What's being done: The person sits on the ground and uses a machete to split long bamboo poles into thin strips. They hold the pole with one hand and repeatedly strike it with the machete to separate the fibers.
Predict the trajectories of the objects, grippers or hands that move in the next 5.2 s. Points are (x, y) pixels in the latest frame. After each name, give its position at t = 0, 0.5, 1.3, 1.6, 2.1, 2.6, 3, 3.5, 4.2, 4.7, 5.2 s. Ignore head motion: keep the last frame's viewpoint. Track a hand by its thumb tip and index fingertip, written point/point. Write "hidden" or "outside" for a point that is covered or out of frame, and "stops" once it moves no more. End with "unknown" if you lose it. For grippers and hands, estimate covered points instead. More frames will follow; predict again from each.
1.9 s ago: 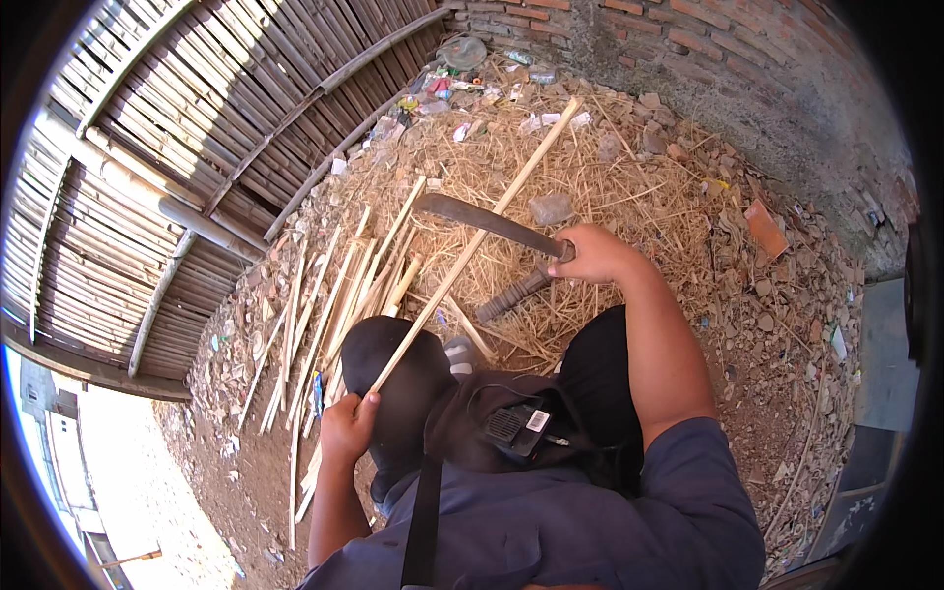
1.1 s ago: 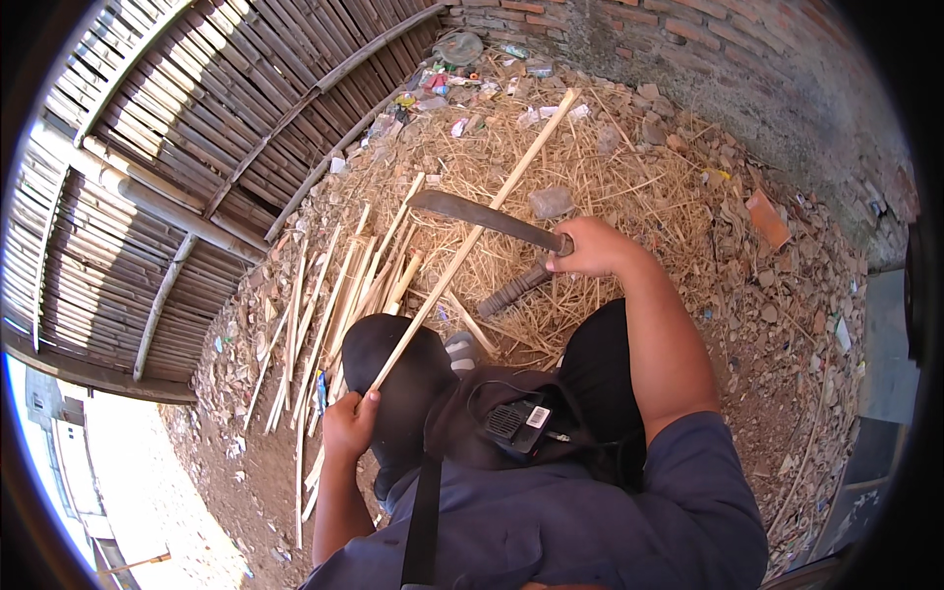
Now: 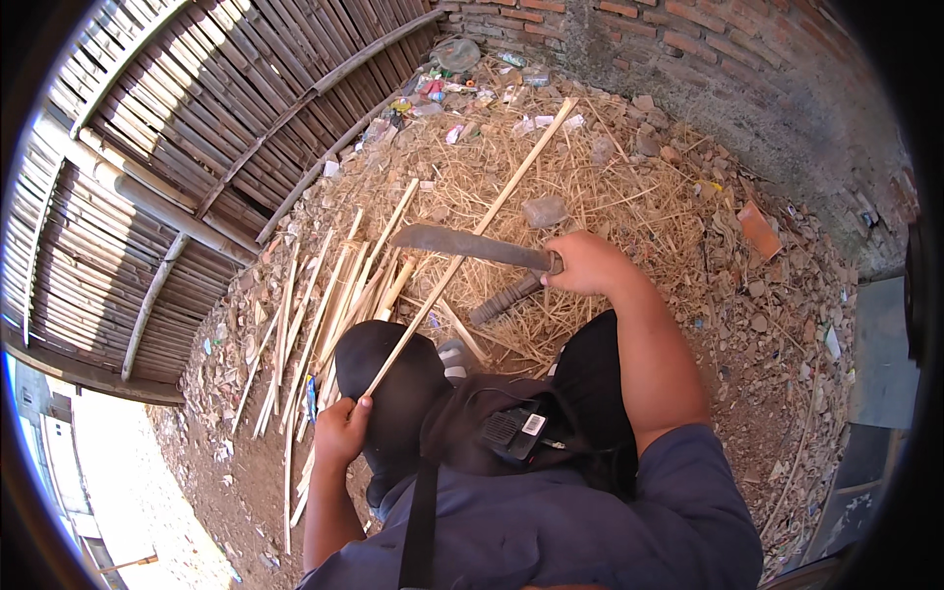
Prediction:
machete: (487, 248) (482, 259) (507, 216) (494, 237) (532, 188) (513, 211) (472, 267) (475, 258) (472, 265) (513, 205) (516, 207)
right hand: (551, 284)/(554, 267) (546, 284)/(556, 269) (558, 264)/(566, 250) (549, 278)/(555, 263) (570, 249)/(576, 238) (563, 263)/(570, 249) (538, 294)/(546, 278) (541, 287)/(548, 271) (536, 295)/(540, 279) (556, 264)/(565, 250) (561, 261)/(569, 247)

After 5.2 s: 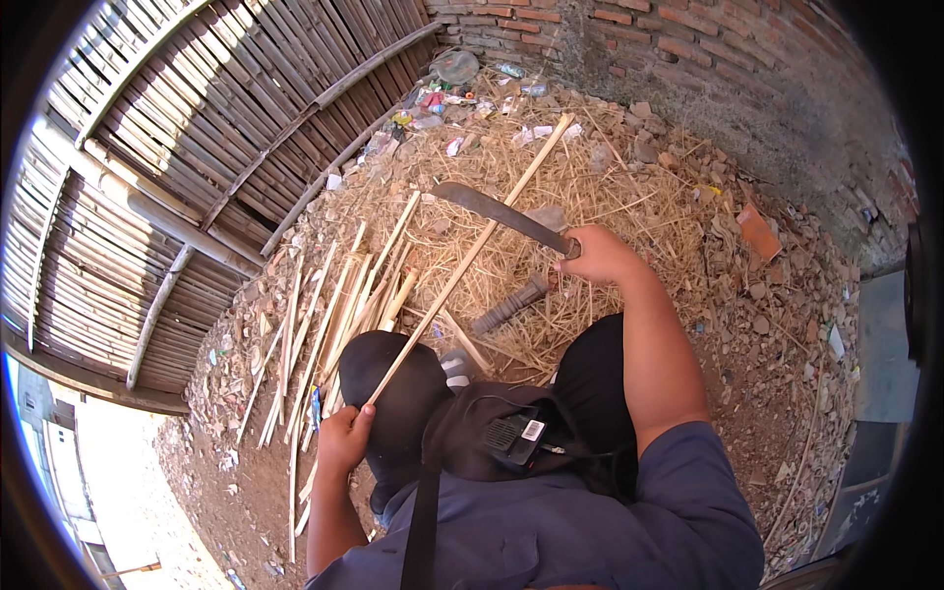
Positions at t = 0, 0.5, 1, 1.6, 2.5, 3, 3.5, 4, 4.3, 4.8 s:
machete: (512, 218) (500, 236) (482, 255) (494, 236) (505, 224) (505, 223) (517, 217) (518, 213) (480, 264) (496, 240)
right hand: (557, 270)/(565, 257) (551, 282)/(559, 266) (543, 292)/(549, 275) (549, 283)/(554, 268) (553, 276)/(559, 264) (553, 277)/(559, 261) (560, 272)/(567, 258) (560, 267)/(567, 253) (544, 298)/(549, 279) (549, 283)/(556, 268)

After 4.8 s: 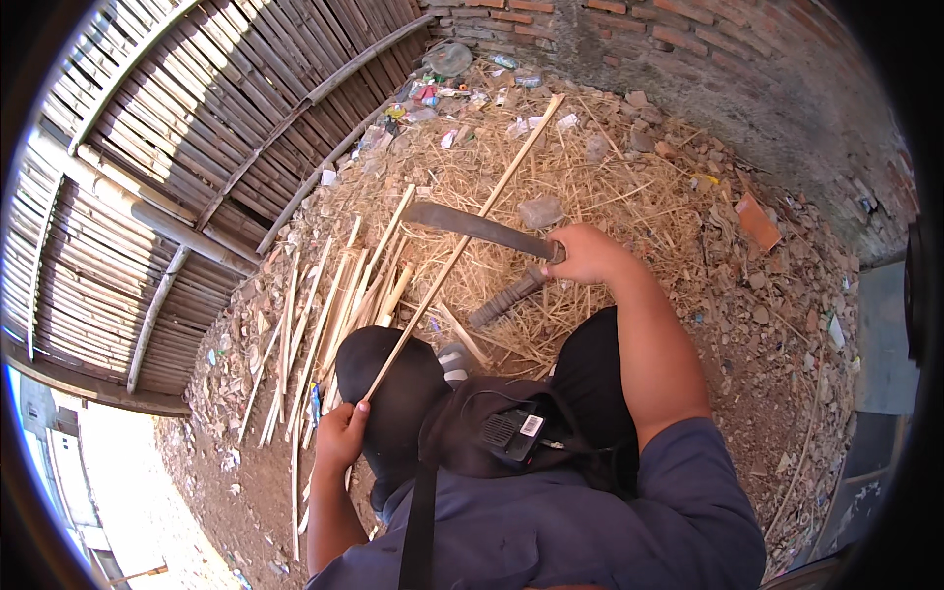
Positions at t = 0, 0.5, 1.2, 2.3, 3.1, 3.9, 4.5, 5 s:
machete: (491, 232) (520, 195) (489, 235) (486, 234) (485, 235) (491, 218) (471, 256) (481, 235)
right hand: (546, 275)/(553, 259) (561, 252)/(569, 238) (547, 276)/(552, 260) (543, 279)/(550, 262) (543, 281)/(548, 261) (546, 268)/(552, 248) (536, 288)/(543, 271) (540, 278)/(548, 261)

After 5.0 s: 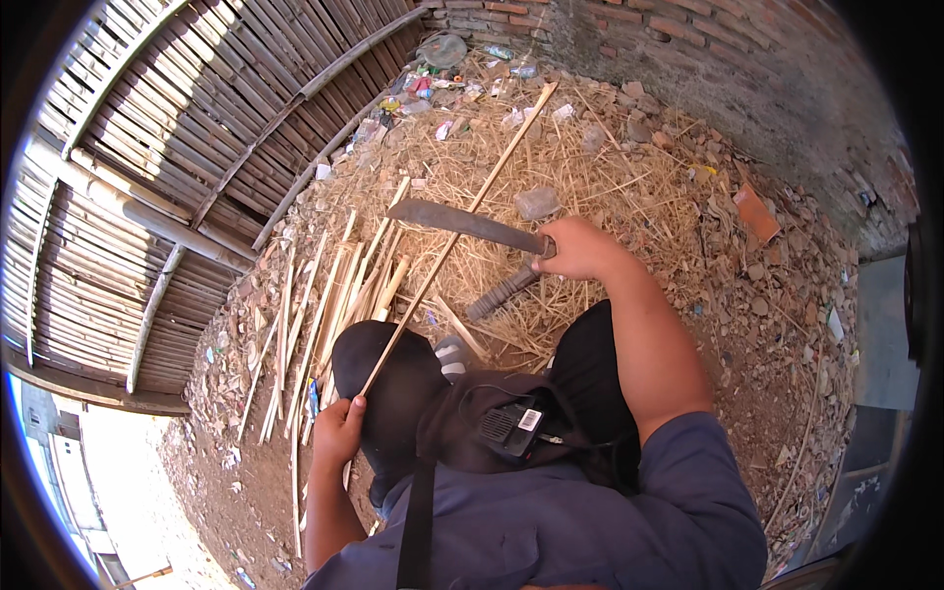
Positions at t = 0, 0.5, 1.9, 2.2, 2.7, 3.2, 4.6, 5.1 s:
machete: (478, 227) (494, 208) (462, 263) (502, 202) (515, 186) (477, 242) (494, 211) (492, 210)
right hand: (538, 270)/(546, 253) (545, 260)/(554, 245) (525, 289)/(530, 269) (546, 257)/(555, 238) (552, 246)/(560, 230) (535, 278)/(542, 261) (542, 266)/(552, 246) (542, 268)/(551, 247)

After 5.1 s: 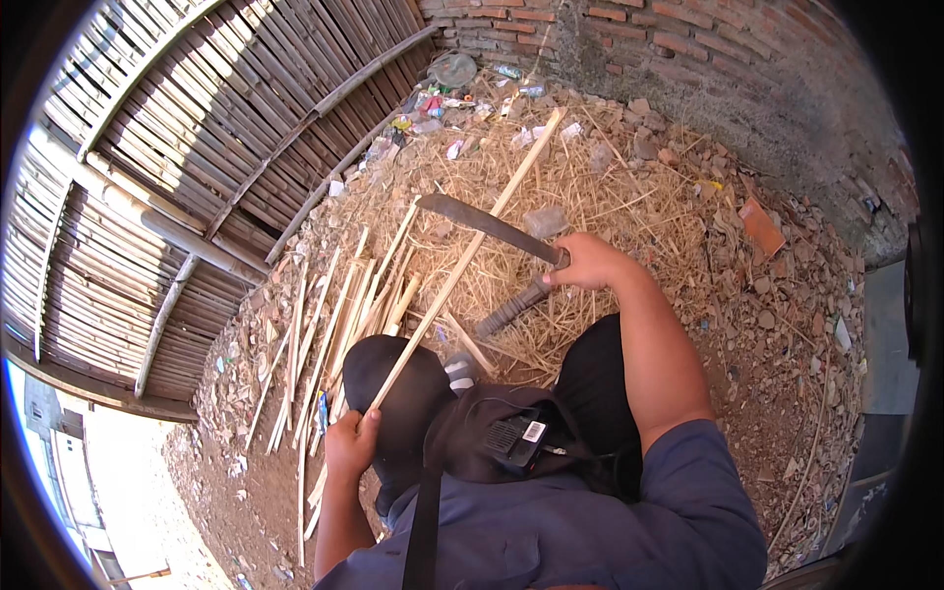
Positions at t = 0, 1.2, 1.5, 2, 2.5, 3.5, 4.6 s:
machete: (500, 229) (501, 228) (500, 229) (481, 257) (482, 258) (496, 240) (492, 240)

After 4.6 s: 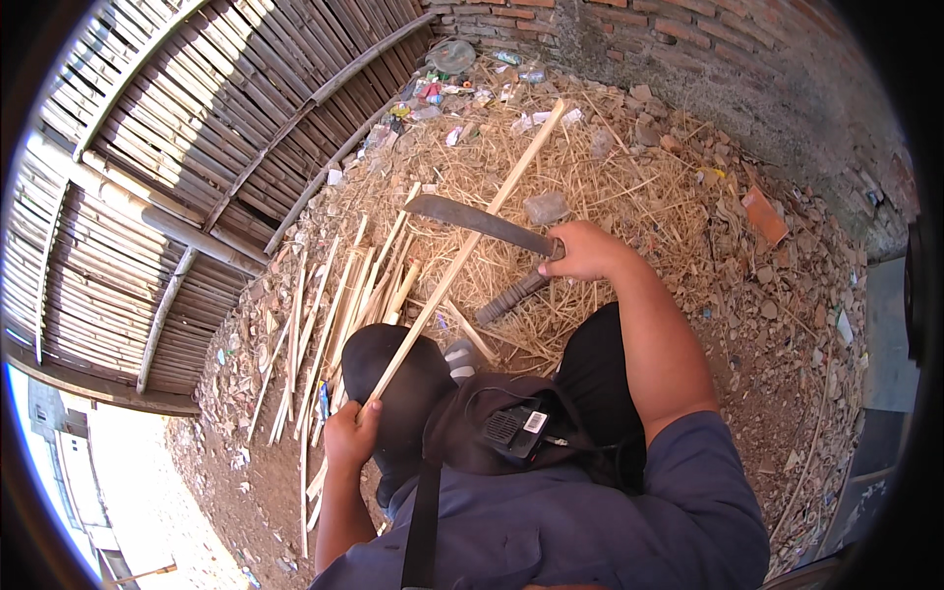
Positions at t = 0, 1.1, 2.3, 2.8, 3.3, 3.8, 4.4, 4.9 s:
machete: (491, 226) (492, 224) (491, 224) (492, 232) (483, 245) (478, 258) (482, 248) (501, 215)

